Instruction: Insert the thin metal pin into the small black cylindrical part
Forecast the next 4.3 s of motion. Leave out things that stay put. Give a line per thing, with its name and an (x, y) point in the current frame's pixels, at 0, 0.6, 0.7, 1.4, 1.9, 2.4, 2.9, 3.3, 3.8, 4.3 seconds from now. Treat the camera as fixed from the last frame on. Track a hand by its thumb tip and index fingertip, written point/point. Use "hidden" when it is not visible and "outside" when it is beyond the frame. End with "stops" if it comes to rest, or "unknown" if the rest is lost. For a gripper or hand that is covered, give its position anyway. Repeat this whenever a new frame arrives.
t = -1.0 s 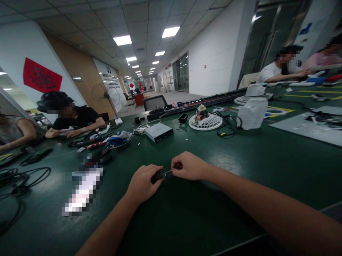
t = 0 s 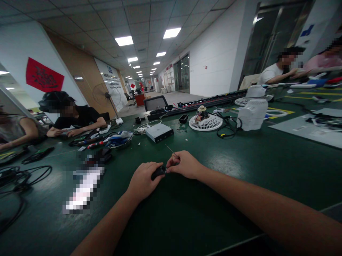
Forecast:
black cylindrical part: (158, 172) (159, 169) (159, 168) (158, 169) (159, 170) (158, 172) (157, 172) (157, 173) (162, 178) (162, 177)
small screwdriver with thin metal shaft: (174, 154) (177, 152) (179, 152) (177, 153) (179, 153) (178, 152) (177, 155) (175, 156) (172, 157) (173, 162)
left hand: (162, 176)/(163, 166) (163, 173)/(164, 162) (163, 172)/(163, 161) (163, 174)/(164, 163) (163, 174)/(164, 163) (164, 176)/(164, 165) (163, 176)/(164, 164) (164, 178)/(165, 167) (165, 183)/(170, 173) (167, 181)/(171, 171)
right hand: (169, 172)/(177, 165) (167, 167)/(180, 161) (167, 164)/(180, 158) (166, 166)/(178, 161) (167, 164)/(179, 160) (165, 169)/(178, 160) (166, 168)/(179, 161) (166, 170)/(178, 165) (171, 176)/(178, 166) (170, 175)/(179, 169)

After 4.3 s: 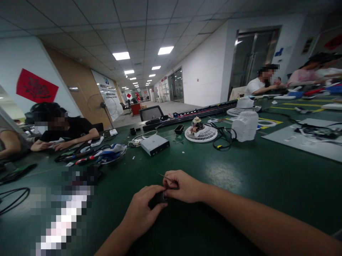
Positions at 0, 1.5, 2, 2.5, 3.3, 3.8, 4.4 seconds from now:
black cylindrical part: (158, 199) (155, 195) (163, 203) (179, 219) (148, 191) (147, 191) (148, 194)
small screwdriver with thin metal shaft: (169, 180) (164, 175) (171, 168) (171, 169) (169, 182) (167, 186) (166, 187)
small round end cap: (165, 196) (160, 195) (168, 202) (184, 217) (154, 189) stops
right hand: (167, 196)/(176, 188) (162, 185)/(164, 184) (165, 172)/(167, 175) (167, 172)/(167, 177) (168, 186)/(161, 182) (167, 189)/(163, 189) (165, 190)/(162, 190)

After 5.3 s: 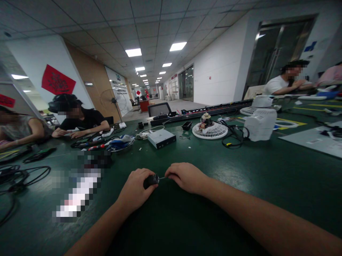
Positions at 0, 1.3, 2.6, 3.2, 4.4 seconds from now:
black cylindrical part: (151, 181) (152, 181) (159, 178) (158, 177) (159, 180)
small screwdriver with thin metal shaft: (168, 177) (171, 175) (173, 174) (173, 171) (172, 167)
left hand: (155, 185)/(156, 177) (156, 185)/(157, 176) (160, 181)/(164, 171) (160, 181)/(162, 172) (161, 184)/(161, 173)
right hand: (170, 177)/(166, 178) (171, 177)/(168, 178) (176, 176)/(171, 177) (172, 175)/(170, 172) (166, 176)/(164, 171)

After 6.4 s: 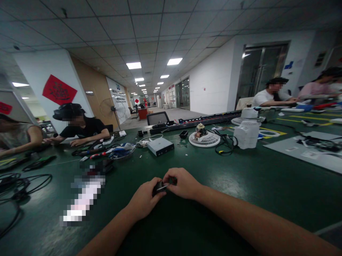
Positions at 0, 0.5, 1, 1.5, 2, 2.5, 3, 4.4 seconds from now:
black cylindrical part: (158, 188) (160, 191) (160, 194) (161, 193) (152, 183) (156, 187) (155, 187) (159, 190)
small screwdriver with thin metal shaft: (169, 183) (170, 188) (171, 189) (171, 188) (173, 174) (173, 180) stops
small round end cap: hidden hidden hidden hidden hidden (161, 185) (169, 193) (164, 187)
left hand: (164, 193)/(164, 186) (165, 198)/(165, 190) (164, 201)/(165, 195) (165, 199)/(165, 192) (156, 186)/(155, 183) (158, 190)/(159, 185) (158, 190)/(159, 186) (166, 196)/(166, 184)
right hand: (168, 185)/(164, 184) (168, 189)/(166, 189) (170, 195)/(166, 187) (169, 192)/(166, 185) (172, 176)/(167, 172) (171, 183)/(166, 183) (170, 186)/(170, 183) (166, 187)/(165, 185)

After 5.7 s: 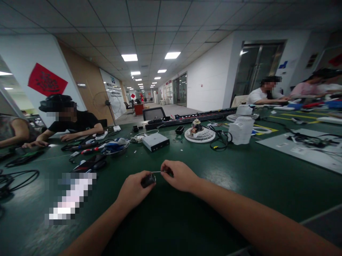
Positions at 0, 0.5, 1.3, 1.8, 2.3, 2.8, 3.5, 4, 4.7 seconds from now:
black cylindrical part: (148, 181) (149, 182) (148, 180) (150, 183) (154, 189) (154, 188) (151, 184) stops
small screwdriver with thin metal shaft: (165, 171) (167, 176) (169, 171) (166, 174) (165, 177) (166, 180) (166, 177) stops
small round end cap: (154, 178) hidden hidden (158, 180) (159, 187) hidden hidden hidden hidden
left hand: (153, 183)/(154, 178) (153, 185)/(154, 180) (152, 182)/(151, 179) (154, 187)/(155, 182) (159, 195)/(163, 182) (158, 194)/(160, 186) (155, 189)/(156, 182) stops
right hand: (163, 174)/(162, 172) (165, 179)/(165, 179) (165, 185)/(167, 175) (161, 182)/(160, 178) (162, 186)/(162, 182) (162, 188)/(159, 181) (166, 180)/(164, 180) stops

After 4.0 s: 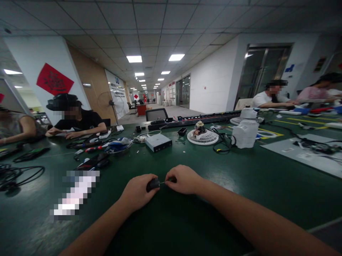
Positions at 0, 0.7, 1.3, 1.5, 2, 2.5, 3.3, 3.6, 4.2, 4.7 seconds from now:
black cylindrical part: (153, 184) (154, 185) (155, 185) (154, 185) (151, 181) (147, 177) (150, 180) (153, 182) (154, 184) (154, 186)
small screwdriver with thin metal shaft: (169, 180) (168, 178) (170, 178) (170, 181) (167, 181) (169, 178) (167, 174) (167, 172) (167, 176) (165, 177)
left hand: (157, 189)/(158, 181) (158, 190)/(159, 181) (159, 191)/(160, 180) (158, 190)/(160, 180) (155, 184)/(155, 176) (152, 179)/(150, 174) (151, 182)/(153, 176) (157, 185)/(158, 177) (160, 189)/(162, 178) (159, 190)/(162, 181)
right hand: (167, 183)/(166, 183) (167, 181)/(166, 181) (167, 181)/(167, 182) (168, 184)/(167, 185) (163, 193)/(166, 185) (167, 183)/(166, 181) (164, 185)/(163, 181) (161, 181)/(161, 178) (161, 183)/(160, 182) (159, 187)/(161, 181)

